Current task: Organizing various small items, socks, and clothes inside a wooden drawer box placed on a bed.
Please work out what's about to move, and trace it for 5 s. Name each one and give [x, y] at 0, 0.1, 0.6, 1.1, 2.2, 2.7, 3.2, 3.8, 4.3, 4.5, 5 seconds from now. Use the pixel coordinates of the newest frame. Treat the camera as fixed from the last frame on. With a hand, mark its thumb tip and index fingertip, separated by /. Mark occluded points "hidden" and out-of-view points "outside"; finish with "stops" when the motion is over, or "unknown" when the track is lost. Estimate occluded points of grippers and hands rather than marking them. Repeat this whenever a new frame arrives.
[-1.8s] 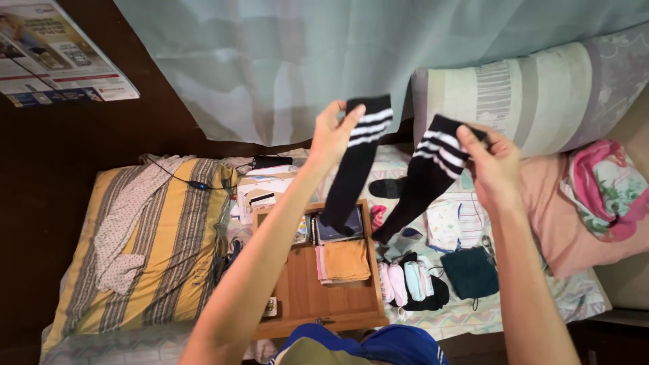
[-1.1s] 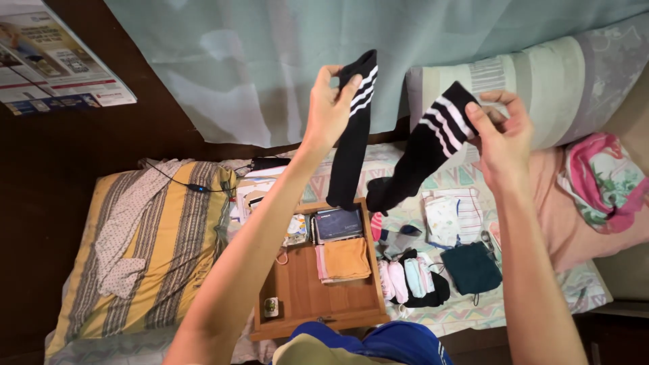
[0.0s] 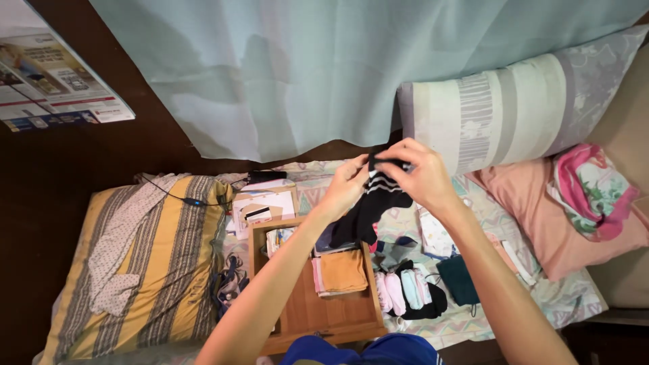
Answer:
pair of long black socks with white stripes: [373, 201] [373, 202] [367, 204] [368, 206] [373, 209] [385, 198] [417, 184] [446, 184] [445, 181] [433, 181] [450, 181]
left hand: [372, 166]/[382, 159] [369, 165]/[380, 156] [362, 165]/[371, 159] [363, 167]/[375, 164] [374, 181]/[383, 172] [384, 181]/[382, 174] [392, 264]/[385, 258] [355, 267]/[346, 269] [321, 236]/[328, 238] [307, 219]/[313, 216] [312, 242]/[327, 242]
right hand: [380, 166]/[382, 155] [381, 165]/[382, 154] [377, 162]/[380, 152] [374, 168]/[370, 150] [381, 175]/[383, 165] [388, 161]/[390, 149] [464, 92]/[470, 85] [561, 92]/[567, 85] [572, 122]/[578, 120] [570, 129]/[575, 128] [588, 113]/[597, 115]

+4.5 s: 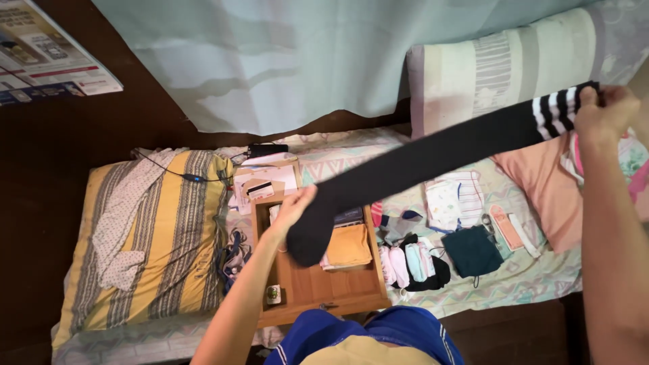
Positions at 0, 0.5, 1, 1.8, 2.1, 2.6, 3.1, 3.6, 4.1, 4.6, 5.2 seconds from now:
pair of long black socks with white stripes: [441, 154] [459, 153] [478, 154] [392, 204] [395, 192] [420, 176] [449, 180] [442, 205] [434, 213] [426, 215] [403, 235]
left hand: [311, 196]/[317, 192] [316, 219]/[332, 219] [333, 236]/[332, 233] [389, 196]/[372, 171] [393, 184]/[376, 162] [400, 261]/[390, 246] [332, 256]/[324, 263] [318, 262]/[319, 261] [312, 249]/[314, 248] [298, 248]/[292, 247] [291, 265]/[285, 255]
right hand: [591, 95]/[597, 94] [612, 77]/[621, 78] unknown

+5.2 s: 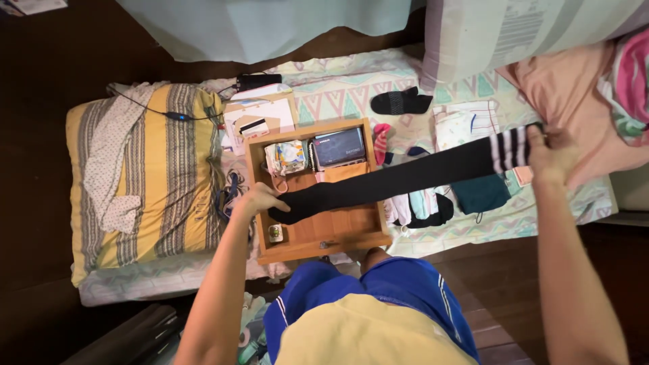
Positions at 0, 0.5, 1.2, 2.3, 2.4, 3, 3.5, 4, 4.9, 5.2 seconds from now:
pair of long black socks with white stripes: [408, 176] [372, 172] [359, 189] [358, 186] [361, 187] [366, 192] [375, 184] [379, 178] [341, 168] [343, 170]
left hand: [287, 210]/[280, 198] [343, 183]/[343, 178] [344, 166]/[360, 175] [348, 199]/[357, 168] [344, 203]/[356, 168] [350, 205]/[366, 179] [356, 202]/[371, 180] [359, 200]/[368, 184] [291, 145]/[297, 138] [296, 147]/[302, 139]
right hand: [532, 128]/[544, 127] [410, 154]/[416, 144] [368, 208]/[354, 182] [369, 194]/[368, 173] [369, 181]/[373, 163] [375, 167]/[380, 162] [391, 152]/[397, 146] [401, 141]/[408, 136] [418, 178]/[411, 163] [402, 173]/[403, 153]

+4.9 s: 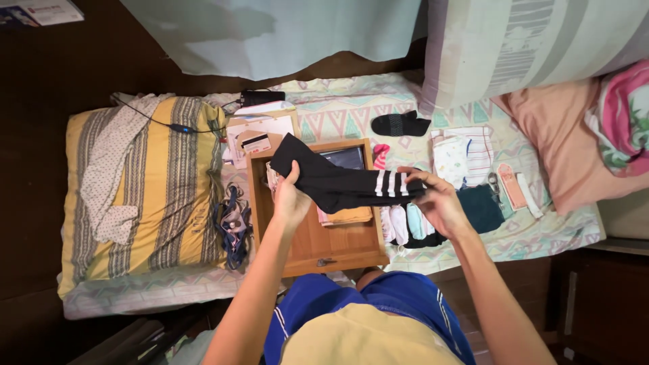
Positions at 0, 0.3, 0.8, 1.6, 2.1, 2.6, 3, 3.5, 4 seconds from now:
pair of long black socks with white stripes: [343, 185] [345, 187] [343, 188] [343, 195] [369, 199] [356, 194] [376, 199] [354, 203] [350, 197]
left hand: [295, 161]/[301, 154] [300, 164]/[305, 156] [298, 165]/[302, 159] [295, 174]/[295, 167] [326, 198]/[339, 168] [322, 189]/[287, 179] [353, 184]/[363, 183] [351, 193]/[368, 195] [359, 195]/[364, 192]
right hand: [417, 197]/[411, 182] [402, 191]/[402, 172] [397, 203]/[405, 191] [403, 205]/[397, 198] [410, 192]/[404, 187] [401, 191]/[396, 180] [371, 192]/[362, 185] [359, 211]/[358, 191] [371, 208]/[370, 190]

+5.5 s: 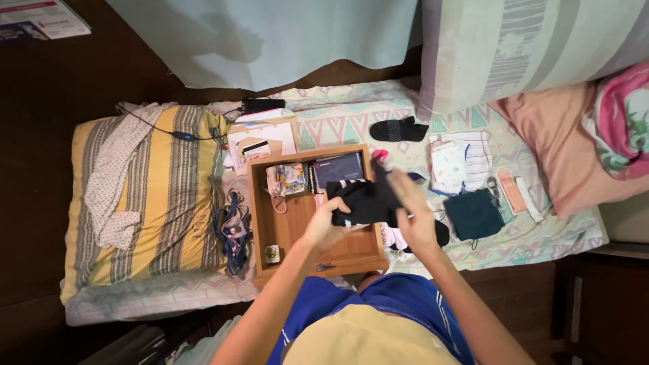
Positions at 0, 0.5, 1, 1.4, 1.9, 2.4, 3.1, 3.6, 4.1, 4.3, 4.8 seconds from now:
pair of long black socks with white stripes: [365, 201] [361, 203] [371, 199] [375, 202] [373, 201] [373, 192] [389, 196] [372, 200] [370, 191] [368, 191] [374, 189]
left hand: [345, 207]/[360, 193] [342, 206]/[358, 191] [356, 201]/[358, 186] [363, 211]/[361, 198] [370, 211]/[366, 193] [351, 204]/[357, 191] [338, 204]/[340, 191] [337, 203]/[340, 195] [353, 204]/[353, 188] [357, 203]/[355, 180] [350, 185]/[355, 182]
right hand: [404, 202]/[396, 179] [396, 216]/[372, 199] [403, 207]/[399, 186] [382, 208]/[389, 190] [379, 214]/[388, 191] [369, 203]/[381, 183] [423, 194]/[431, 180] [414, 207]/[403, 187] [384, 196]/[402, 180] [376, 198]/[387, 183] [378, 192]/[384, 181]

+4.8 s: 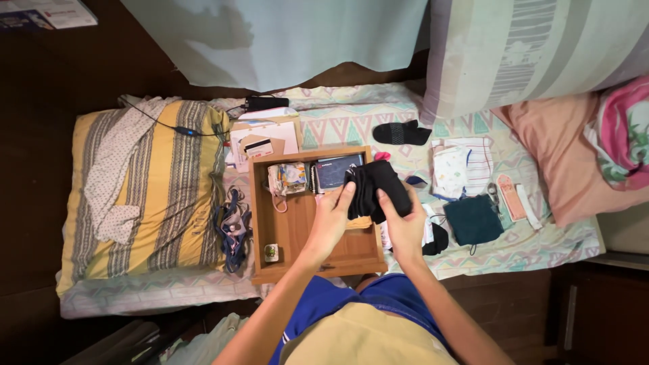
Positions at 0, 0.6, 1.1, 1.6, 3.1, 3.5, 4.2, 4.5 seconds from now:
pair of long black socks with white stripes: [376, 191] [373, 190] [381, 187] [378, 194] [352, 218] [312, 236] [297, 202] [294, 206]
left hand: [353, 186]/[357, 183] [353, 188]/[356, 185] [353, 192]/[358, 187] [360, 195]/[358, 200] [356, 211]/[332, 198] [308, 231]/[309, 237] [290, 207]/[279, 202] [294, 221]/[297, 200]
right hand: [381, 194]/[387, 183] [376, 199]/[387, 187] [384, 188]/[399, 181] [371, 201]/[387, 179] [371, 211]/[354, 205] [316, 225]/[314, 228] [305, 207]/[299, 195] [304, 211]/[298, 193]

